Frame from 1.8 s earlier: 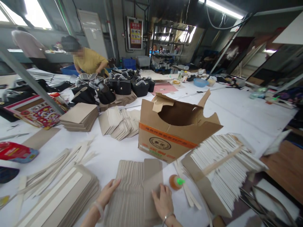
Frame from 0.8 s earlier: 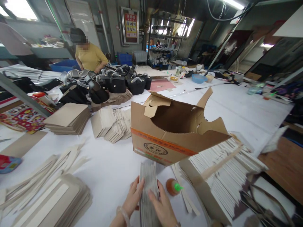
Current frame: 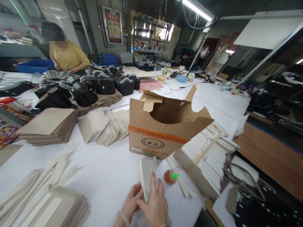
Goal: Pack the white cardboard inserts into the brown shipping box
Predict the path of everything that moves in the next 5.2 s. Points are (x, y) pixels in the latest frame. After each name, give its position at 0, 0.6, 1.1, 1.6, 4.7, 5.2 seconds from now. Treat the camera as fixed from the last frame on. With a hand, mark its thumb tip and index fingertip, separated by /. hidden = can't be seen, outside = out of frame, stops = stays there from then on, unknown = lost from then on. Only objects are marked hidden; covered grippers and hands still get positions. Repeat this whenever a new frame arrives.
stack of white cardboard inserts: (149, 180) (153, 184) (179, 164) hidden (167, 108) (158, 119)
brown cardboard shipping box: (163, 129) (163, 129) (163, 129) (163, 129) (158, 120) (162, 120)
right hand: (146, 200)/(154, 175) (160, 201)/(164, 173) unknown

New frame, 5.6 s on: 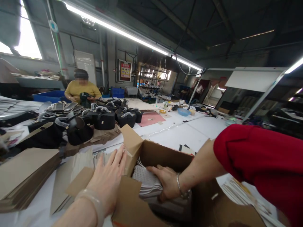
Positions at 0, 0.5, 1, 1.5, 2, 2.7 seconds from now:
stack of white cardboard inserts: (156, 187) (144, 188) (145, 194) (145, 197) (147, 194) (144, 194)
left hand: (115, 188)/(126, 152) (117, 218)/(131, 160) outside/(136, 166) (131, 226)/(144, 173) outside/(144, 176) outside/(144, 177)
right hand: (163, 205)/(148, 169) (155, 206)/(147, 172) (155, 209)/(148, 174) (158, 208)/(149, 176) (155, 215)/(144, 195) (143, 207)/(137, 203)

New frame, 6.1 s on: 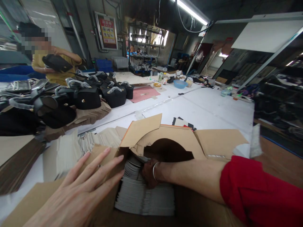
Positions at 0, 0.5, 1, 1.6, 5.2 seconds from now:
brown cardboard shipping box: (161, 180) (159, 179) (162, 177) (160, 178) (151, 178)
left hand: (108, 225)/(125, 175) (109, 223)/(125, 173) (108, 225)/(125, 174) outside/(123, 177) unknown
right hand: (147, 185)/(145, 180) (145, 181)/(140, 172) (141, 181)/(144, 174) (133, 170)/(135, 158) unknown

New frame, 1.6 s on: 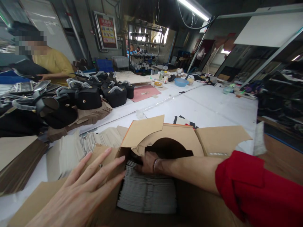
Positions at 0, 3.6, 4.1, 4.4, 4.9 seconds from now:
stack of white cardboard inserts: (135, 167) hidden hidden (151, 173) (151, 173)
brown cardboard shipping box: (161, 177) (152, 177) (152, 177) (152, 177) (155, 212)

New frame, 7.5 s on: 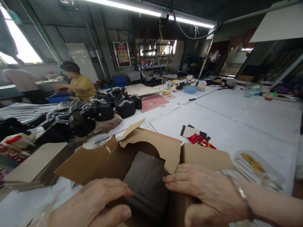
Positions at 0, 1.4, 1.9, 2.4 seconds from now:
brown cardboard shipping box: (147, 180) (153, 188) (140, 191) (140, 191)
left hand: (124, 215)/(132, 196) (127, 133)/(130, 111) unknown
right hand: outside/(166, 193) (167, 137)/(166, 129) unknown

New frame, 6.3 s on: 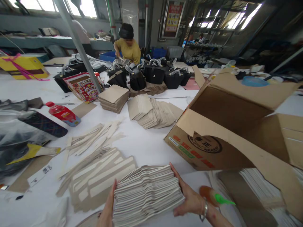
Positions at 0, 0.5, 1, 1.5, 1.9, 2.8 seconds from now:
stack of white cardboard inserts: (147, 194) (151, 210) (163, 213) (164, 215) (164, 211) (166, 210)
left hand: outside/(111, 182) outside/(123, 193) outside/(158, 193) outside/(161, 197) outside/(164, 197) outside/(166, 197)
right hand: (179, 220)/(172, 164) outside/(175, 176) outside/(176, 181) outside/(188, 201) outside/(190, 206) outside/(193, 225)

